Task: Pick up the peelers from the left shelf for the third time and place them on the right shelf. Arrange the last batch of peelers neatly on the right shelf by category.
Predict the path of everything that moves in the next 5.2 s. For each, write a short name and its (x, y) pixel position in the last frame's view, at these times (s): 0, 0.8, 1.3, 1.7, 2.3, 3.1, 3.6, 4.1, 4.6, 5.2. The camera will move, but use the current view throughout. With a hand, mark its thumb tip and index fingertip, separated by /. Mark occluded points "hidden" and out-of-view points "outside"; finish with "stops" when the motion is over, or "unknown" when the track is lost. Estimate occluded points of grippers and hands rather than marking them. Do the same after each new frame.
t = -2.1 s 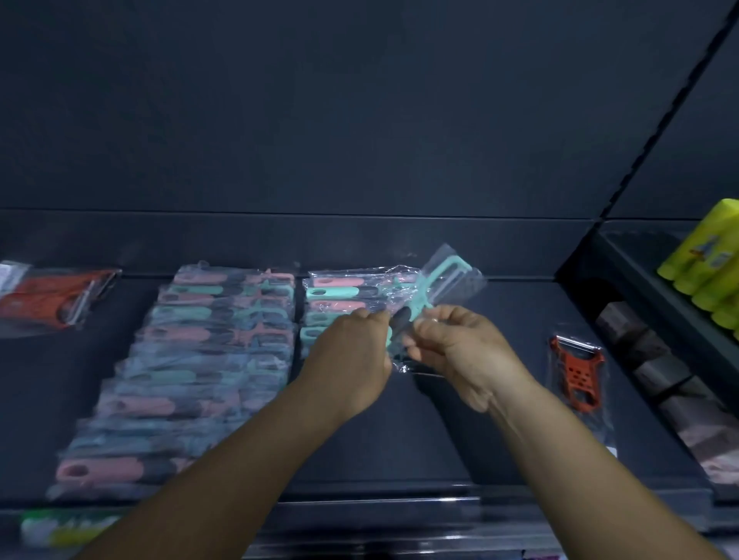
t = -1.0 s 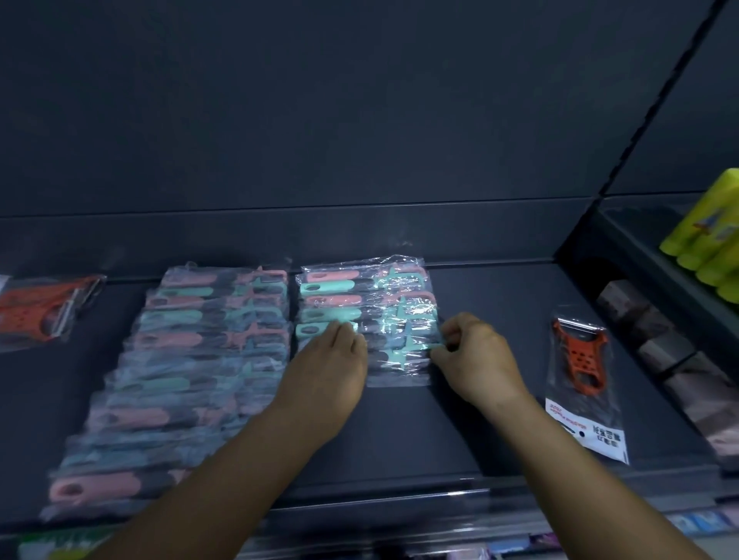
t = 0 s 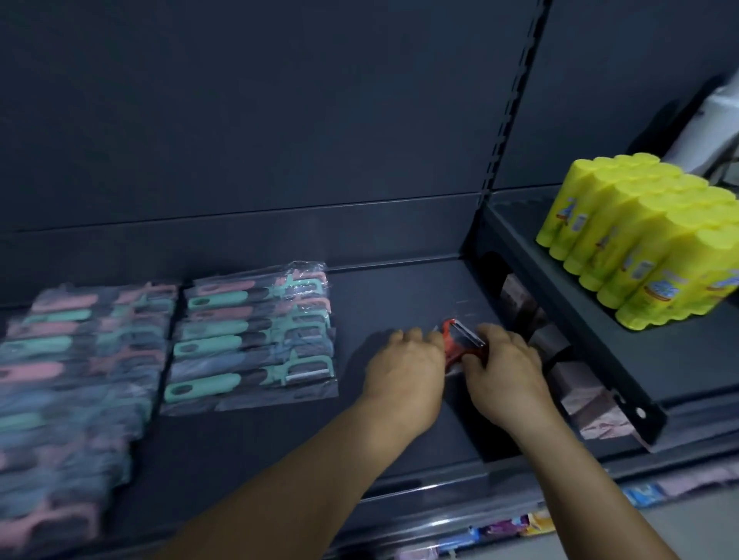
orange peeler in labelled bag: (460, 346) outside outside outside outside hidden hidden hidden hidden hidden
left hand: (425, 373)/(426, 338) outside outside outside outside unknown
right hand: (468, 354)/(478, 325) (47, 420)/(53, 407) outside outside outside unknown

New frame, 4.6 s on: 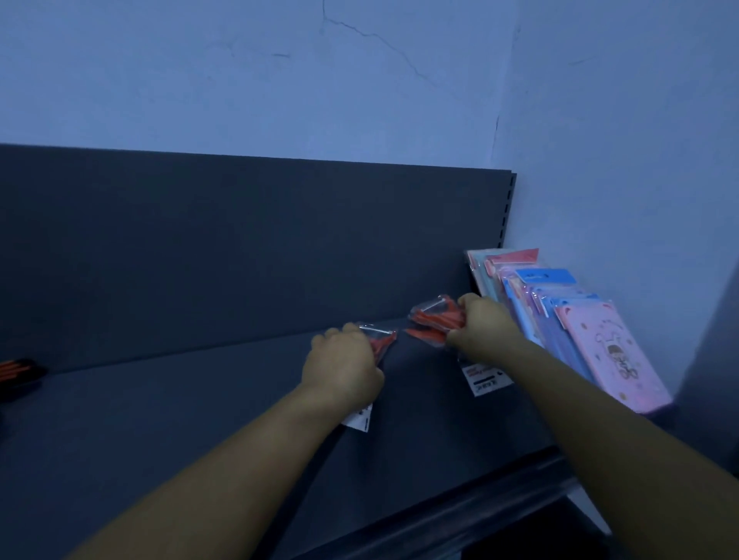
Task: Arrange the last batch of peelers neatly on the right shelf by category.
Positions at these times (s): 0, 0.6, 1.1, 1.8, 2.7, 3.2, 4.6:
orange peeler in labelled bag: (372, 352) (389, 350) (413, 339) hidden hidden hidden hidden
orange peeler in labelled bag: (445, 327) (437, 343) (449, 342) hidden hidden hidden hidden
pair of bagged orange peelers: (439, 330) (441, 336) (463, 328) hidden hidden hidden hidden
left hand: (368, 365)/(350, 340) (390, 366)/(385, 362) (432, 370)/(415, 338) unknown
right hand: (447, 336)/(458, 319) (428, 353)/(445, 345) (442, 348)/(447, 338) unknown

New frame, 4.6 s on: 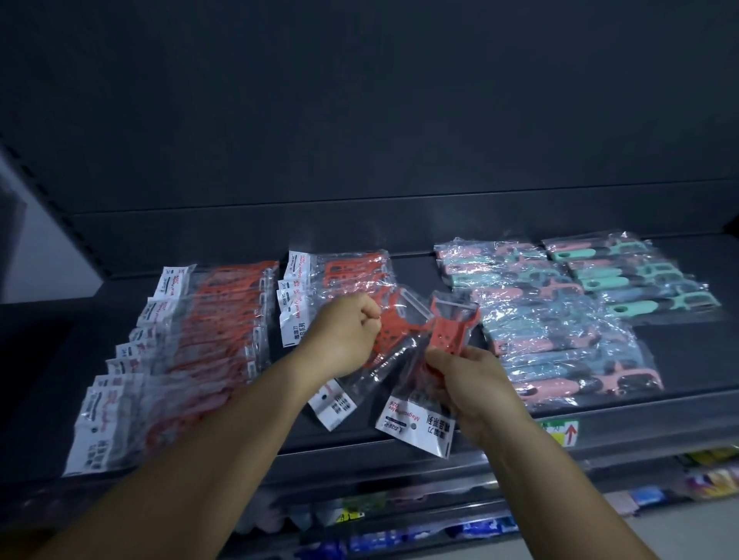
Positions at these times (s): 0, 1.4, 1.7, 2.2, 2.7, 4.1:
orange peeler in labelled bag: (442, 346) (374, 373) (376, 377) (382, 370) (369, 367) (388, 381)
pair of bagged orange peelers: (386, 333) (370, 329) stops
left hand: (374, 315)/(381, 312) (357, 340)/(366, 316) (376, 344)/(369, 297) (385, 371)/(376, 305) (373, 375)/(372, 311) (377, 383)/(383, 339)
right hand: (426, 355)/(421, 361) (421, 360)/(419, 363) (428, 362)/(424, 374) (396, 343)/(414, 302) (373, 334)/(394, 299) (414, 343)/(397, 321)

